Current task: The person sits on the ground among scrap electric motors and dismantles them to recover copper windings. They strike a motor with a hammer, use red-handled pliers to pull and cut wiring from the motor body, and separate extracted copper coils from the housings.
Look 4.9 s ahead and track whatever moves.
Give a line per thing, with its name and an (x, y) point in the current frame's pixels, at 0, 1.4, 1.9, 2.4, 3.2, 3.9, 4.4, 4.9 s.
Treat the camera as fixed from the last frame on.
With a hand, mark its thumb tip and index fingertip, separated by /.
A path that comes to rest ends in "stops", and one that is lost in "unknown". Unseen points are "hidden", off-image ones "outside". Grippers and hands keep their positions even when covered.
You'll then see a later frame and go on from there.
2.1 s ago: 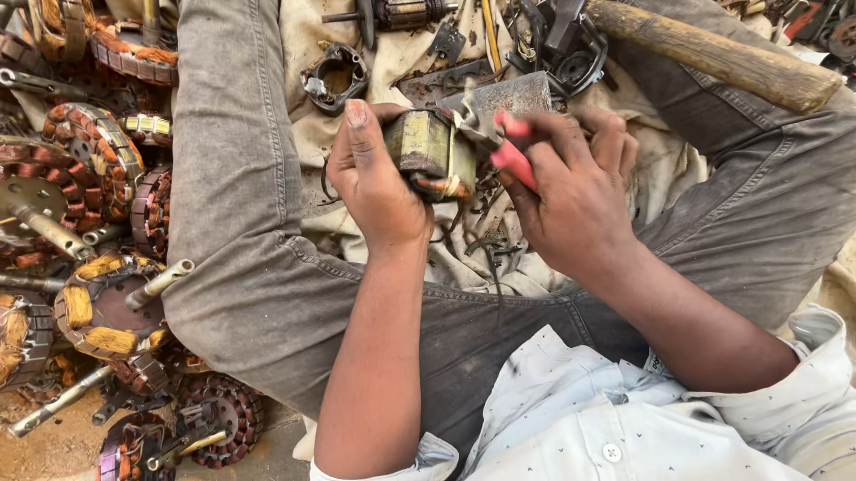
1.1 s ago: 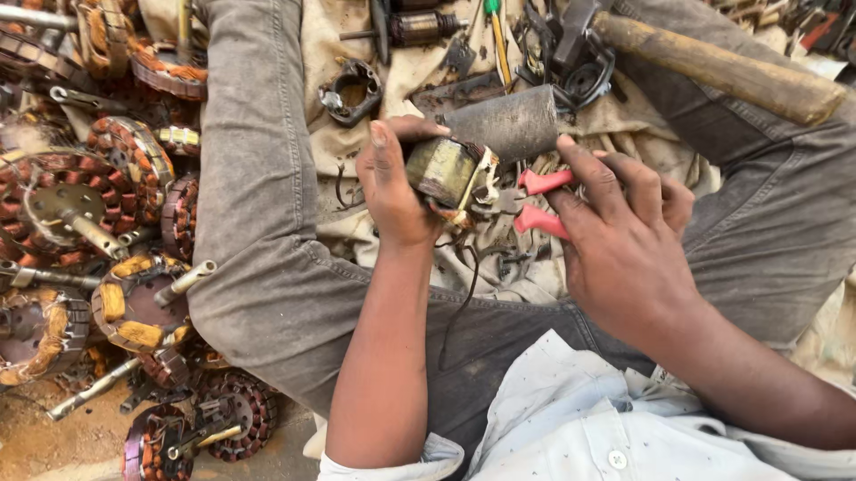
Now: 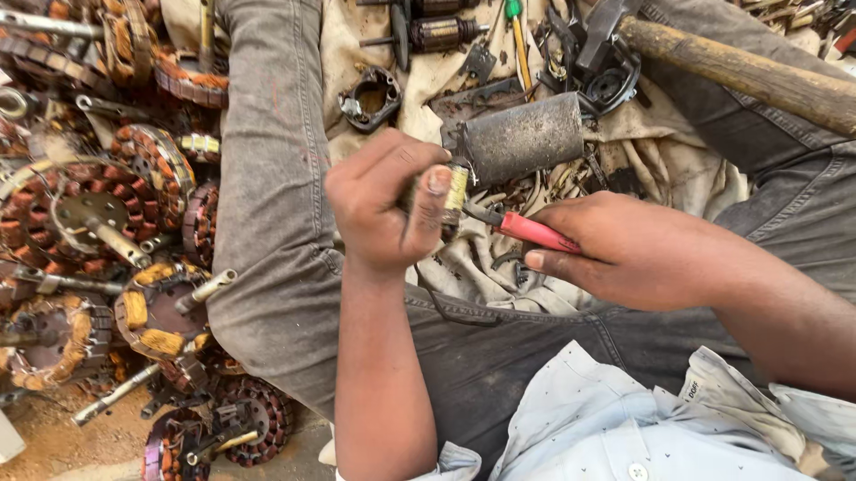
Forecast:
red-handled pliers: (519, 227) (509, 236) (502, 248) (513, 226) (541, 237) (715, 141) (543, 160) (545, 179)
steel motor stator core: (445, 194) (426, 181) (434, 180) (440, 165) (452, 191) (405, 169) (440, 182) (446, 189)
left hand: (446, 164)/(441, 160) (343, 130)/(410, 136) (370, 127)/(422, 137) (398, 120)/(425, 143) (381, 124)/(439, 139) (302, 121)/(377, 124) (353, 135)/(422, 132) (372, 146)/(436, 142)
right hand: (517, 266)/(547, 247) (519, 278)/(522, 273) (505, 276)/(509, 283) (519, 257)/(539, 239) (599, 248)/(528, 273) (672, 149)/(667, 160) (575, 198)/(567, 148) (544, 230)/(561, 222)

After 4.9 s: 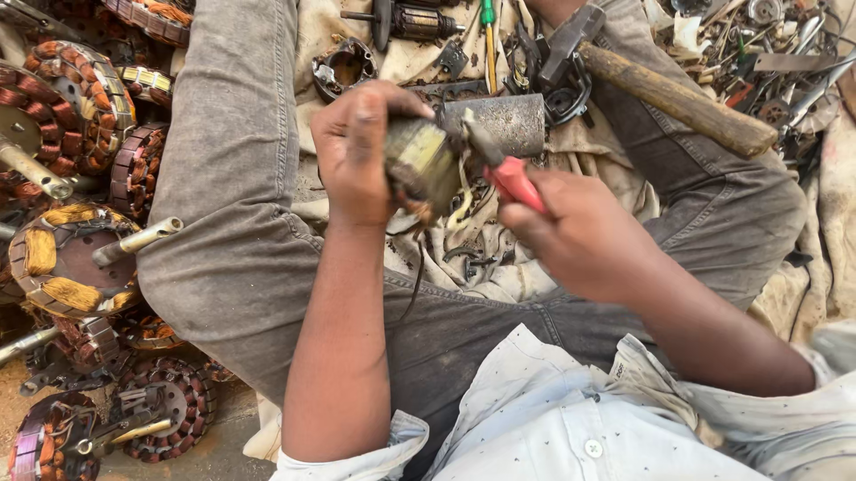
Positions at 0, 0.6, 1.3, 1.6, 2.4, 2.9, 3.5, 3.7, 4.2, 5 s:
red-handled pliers: (506, 174) (561, 206) (511, 172) (517, 211) (496, 234) stops
wooden-handled hammer: (658, 91) (658, 91) (658, 91) (658, 91) (658, 91) (658, 91) (658, 91) (662, 103) (675, 122) (586, 202)
steel motor stator core: (420, 163) (351, 191) (405, 183) (422, 181) (384, 158) (512, 173) (512, 130) (500, 139) (491, 133) (486, 129)
left hand: (356, 105)/(413, 119) (229, 114)/(327, 136) (341, 128)/(402, 135) (364, 130)/(414, 137) (289, 100)/(345, 112) (465, 136)/(493, 112) (538, 239)/(541, 105) (515, 210)/(514, 87) (495, 187)/(477, 90) (490, 178)/(473, 90)
right hand: (503, 218)/(517, 215) (544, 235)/(528, 215) (543, 207)/(547, 165) (506, 227)/(540, 167) (523, 286)/(537, 218) (496, 240)/(522, 147) (558, 168)/(535, 84) (581, 128)/(620, 53) (679, 96)/(656, 79) (565, 219)/(580, 178)

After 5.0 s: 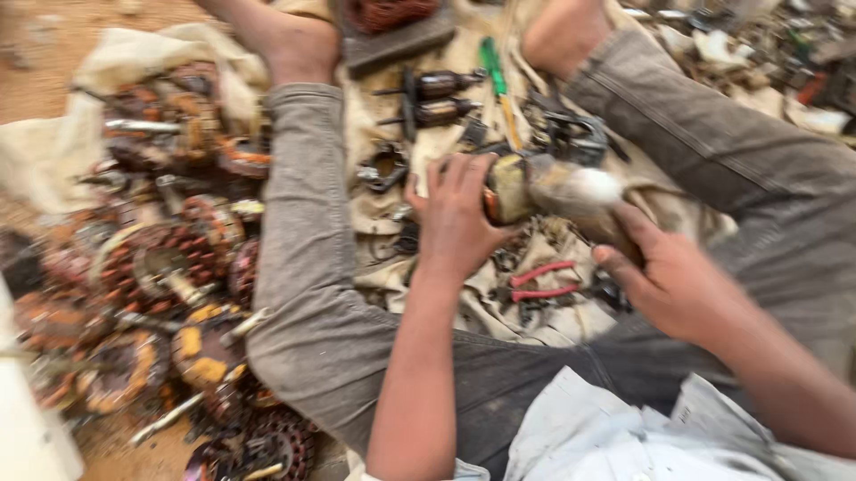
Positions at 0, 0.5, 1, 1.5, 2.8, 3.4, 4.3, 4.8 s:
wooden-handled hammer: (622, 240) (629, 222) (677, 236) (705, 229) (720, 233) (703, 256) (601, 259) (616, 251)
steel motor stator core: (511, 188) (510, 186) (512, 190) (509, 192) (492, 199) (512, 204) (512, 197) (531, 187)
left hand: (525, 230)/(491, 159) (529, 223)/(492, 154) (521, 233)/(491, 162) (524, 235)/(489, 168) (527, 218)/(476, 162) (547, 235)/(498, 166) (535, 225)/(503, 162) (560, 214)/(514, 151)
right hand: (607, 259)/(620, 214) (609, 252)/(614, 197) (657, 242)/(651, 212) (674, 239)/(677, 192) (707, 268)/(705, 215) (667, 284)/(663, 241) (589, 260)/(575, 225) (602, 209)/(590, 208)

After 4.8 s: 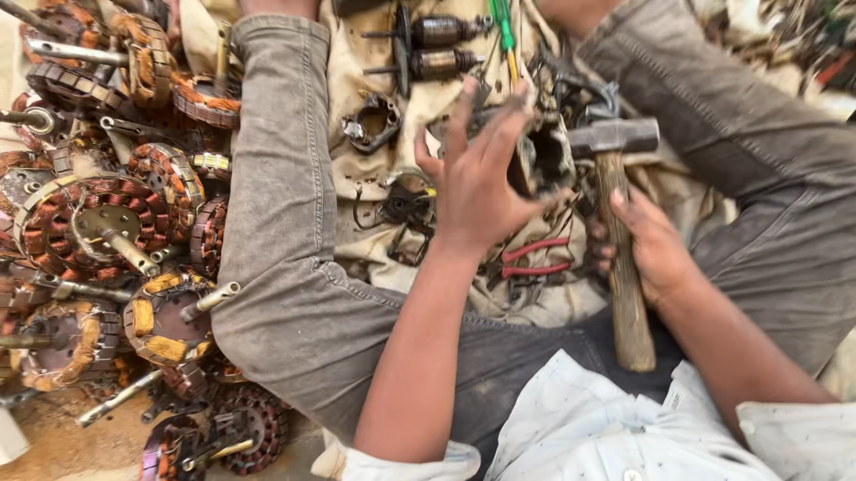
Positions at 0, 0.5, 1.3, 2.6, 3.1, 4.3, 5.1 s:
wooden-handled hammer: (621, 234) (603, 236) (597, 246) (601, 246) (604, 251) (697, 212) outside
steel motor stator core: (540, 158) (508, 158) (352, 86) stops
copper coil windings: hidden hidden (384, 183) (220, 112) (488, 151) (511, 156) (514, 155)
left hand: (566, 190)/(523, 114) (535, 195)/(487, 112) (402, 178)/(379, 146) (261, 165)/(263, 134) (482, 176)/(454, 129) (520, 197)/(497, 118) (526, 196)/(495, 127)
right hand: (610, 187)/(596, 185) (577, 203)/(577, 201) (573, 204)/(570, 191) (578, 193)/(572, 201) (581, 196)/(575, 206) (671, 199)/(660, 210) outside

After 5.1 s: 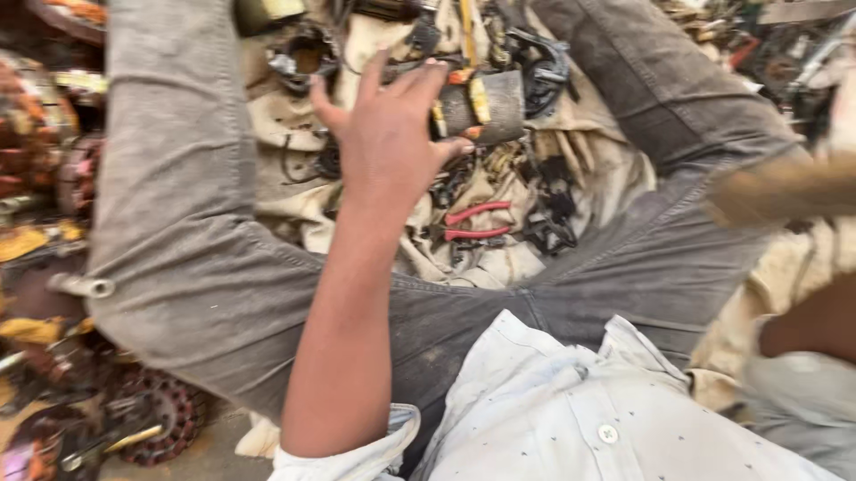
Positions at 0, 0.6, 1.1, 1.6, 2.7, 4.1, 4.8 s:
wooden-handled hammer: (802, 191) (769, 197) (789, 171) (757, 89) (603, 126) (530, 241) (530, 241)
copper coil windings: (460, 104) (453, 108) (444, 108) (441, 106) (443, 106) (511, 165) (524, 178)
left hand: (470, 151)/(441, 71) (461, 151)/(433, 78) (452, 150)/(419, 81) (449, 151)/(414, 78) (454, 152)/(416, 77) (479, 214)/(508, 112) (526, 224)/(529, 124)
right hand: outside outside/(797, 73) (842, 99)/(732, 136) (804, 130)/(715, 74) (605, 96)/(587, 124) (561, 150)/(502, 133) (532, 178)/(508, 149)

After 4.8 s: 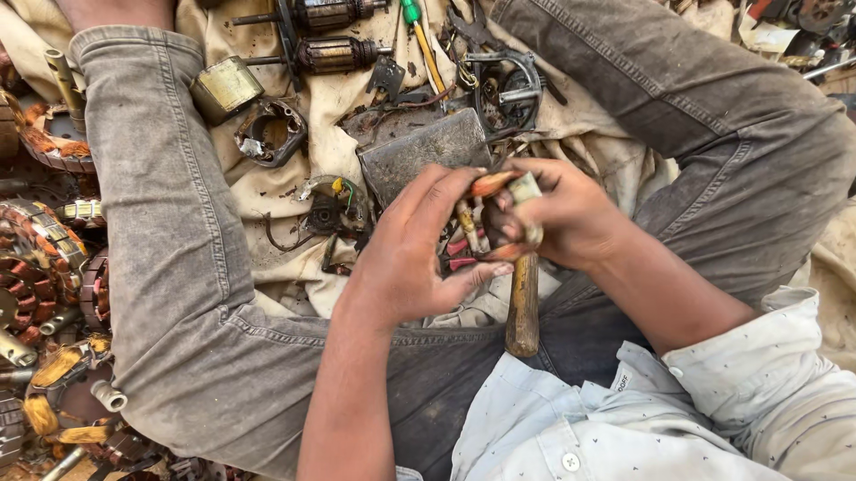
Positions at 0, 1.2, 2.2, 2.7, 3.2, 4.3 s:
copper coil windings: (496, 216) (481, 224) (471, 198) (481, 199) (476, 206) (485, 205)
left hand: (502, 269)/(480, 171) (477, 212)/(459, 201) (469, 203)/(449, 187) (484, 209)/(454, 191) (475, 208)/(444, 189) (487, 215)/(459, 188)
right hand: (509, 212)/(484, 180) (490, 225)/(526, 213) (487, 211)/(476, 187) (481, 201)/(486, 172) (506, 211)/(480, 178) (499, 211)/(475, 201)

